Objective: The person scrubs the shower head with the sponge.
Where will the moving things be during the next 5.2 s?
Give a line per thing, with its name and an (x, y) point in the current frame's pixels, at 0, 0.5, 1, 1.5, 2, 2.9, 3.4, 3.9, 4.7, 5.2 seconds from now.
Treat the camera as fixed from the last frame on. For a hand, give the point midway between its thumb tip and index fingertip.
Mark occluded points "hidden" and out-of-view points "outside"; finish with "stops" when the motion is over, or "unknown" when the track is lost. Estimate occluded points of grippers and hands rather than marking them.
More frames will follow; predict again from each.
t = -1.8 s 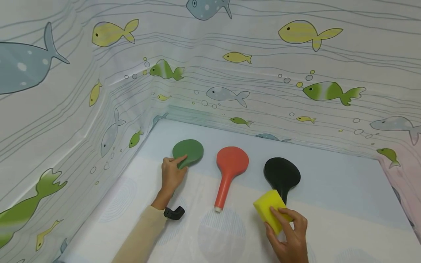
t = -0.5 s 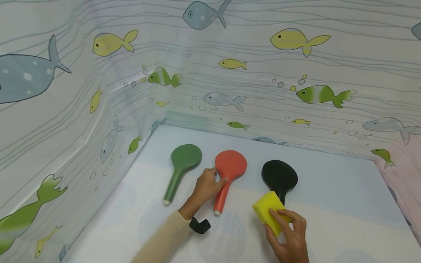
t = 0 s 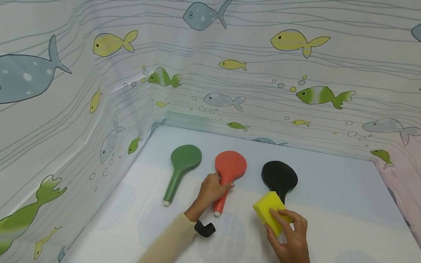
red shower head: (228, 176) (228, 175) (227, 175) (232, 171) (238, 173) (238, 182) (244, 189) (245, 190) (243, 195) (246, 194)
yellow sponge: (271, 211) (270, 210) (271, 210) (276, 206) (272, 195) (254, 190) (281, 178) (294, 178) (263, 182) (297, 169)
left hand: (224, 183) (224, 182) (221, 178) (225, 176) (228, 177) (232, 190) (234, 195) (233, 195) (236, 199) (235, 199)
right hand: (266, 221) (266, 221) (267, 220) (271, 216) (266, 206) (248, 200) (276, 184) (287, 183) (258, 190) (289, 174)

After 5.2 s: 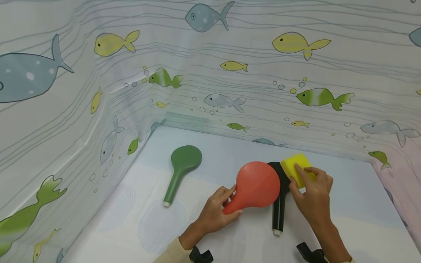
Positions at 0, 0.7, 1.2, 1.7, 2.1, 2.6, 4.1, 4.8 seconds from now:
red shower head: (247, 195) (256, 179) (247, 197) (249, 196) (237, 204) (246, 195) (235, 191) (236, 197)
yellow sponge: (298, 169) (242, 192) (258, 177) (293, 159) (246, 187) (276, 166) (254, 185) (255, 189)
right hand: (290, 175) (238, 203) (252, 184) (284, 165) (242, 196) (272, 170) (251, 195) (253, 200)

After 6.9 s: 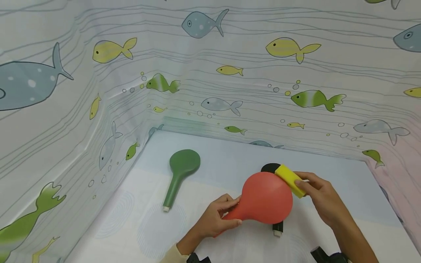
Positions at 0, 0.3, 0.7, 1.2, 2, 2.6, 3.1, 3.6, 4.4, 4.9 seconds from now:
red shower head: (255, 205) (256, 208) (256, 208) (248, 204) (245, 201) (240, 207) (244, 184) (234, 190) (235, 191) (233, 184)
yellow sponge: (291, 180) (288, 180) (280, 176) (256, 182) (255, 181) (249, 191) (244, 202) (253, 187) (262, 175) (246, 197)
left hand: (238, 210) (238, 212) (241, 214) (239, 212) (234, 216) (231, 216) (231, 203) (229, 203) (229, 202) (226, 200)
right hand: (291, 178) (287, 178) (277, 178) (253, 192) (251, 191) (245, 204) (242, 214) (252, 200) (256, 187) (242, 210)

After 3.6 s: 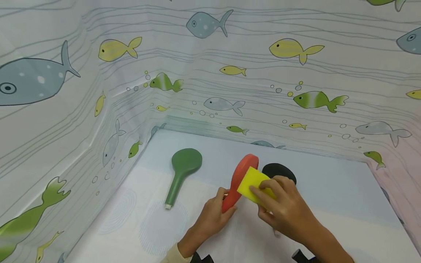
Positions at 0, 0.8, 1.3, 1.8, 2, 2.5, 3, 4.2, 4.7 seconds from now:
red shower head: (236, 189) (237, 190) (234, 183) (231, 183) (232, 183) (235, 185) (237, 189) (240, 194) (242, 196)
yellow sponge: (255, 186) (264, 174) (247, 196) (248, 205) (250, 197) (256, 193) (279, 174) (263, 183) (272, 174)
left hand: (230, 201) (230, 200) (227, 198) (223, 193) (226, 193) (228, 196) (229, 199) (232, 203) (234, 205)
right hand: (253, 198) (258, 185) (243, 208) (246, 218) (247, 210) (253, 203) (275, 182) (259, 192) (267, 183)

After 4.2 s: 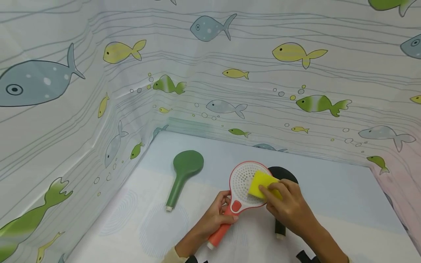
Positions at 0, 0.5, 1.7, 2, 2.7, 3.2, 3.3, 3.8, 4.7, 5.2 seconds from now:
red shower head: (241, 197) (244, 199) (249, 205) (247, 206) (249, 206) (244, 200) (242, 204) (246, 207) (234, 196) (236, 193)
yellow sponge: (265, 186) (274, 178) (288, 164) (262, 183) (261, 174) (266, 178) (253, 184) (252, 182) (253, 191) (247, 202)
left hand: (233, 206) (235, 209) (237, 214) (237, 213) (239, 214) (235, 209) (235, 209) (237, 213) (230, 198) (229, 199)
right hand: (261, 196) (269, 187) (280, 173) (258, 193) (257, 182) (263, 186) (250, 195) (250, 190) (248, 203) (243, 214)

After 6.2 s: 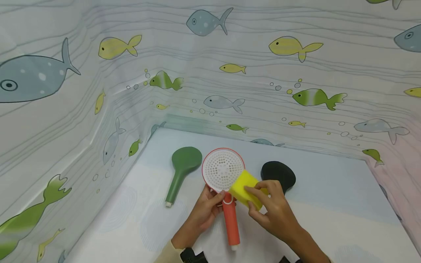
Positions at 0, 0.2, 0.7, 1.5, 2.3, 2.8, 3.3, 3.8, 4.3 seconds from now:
red shower head: (226, 186) (224, 185) (225, 185) (220, 181) stops
yellow sponge: (248, 189) (243, 188) (242, 198) (268, 236) (245, 201) (270, 246) (229, 199) (236, 208) (265, 236)
left hand: (218, 184) (217, 183) (217, 184) (212, 181) stops
right hand: (244, 199) (240, 196) (239, 206) (262, 234) (243, 202) (264, 242) (228, 206) (234, 217) (257, 239)

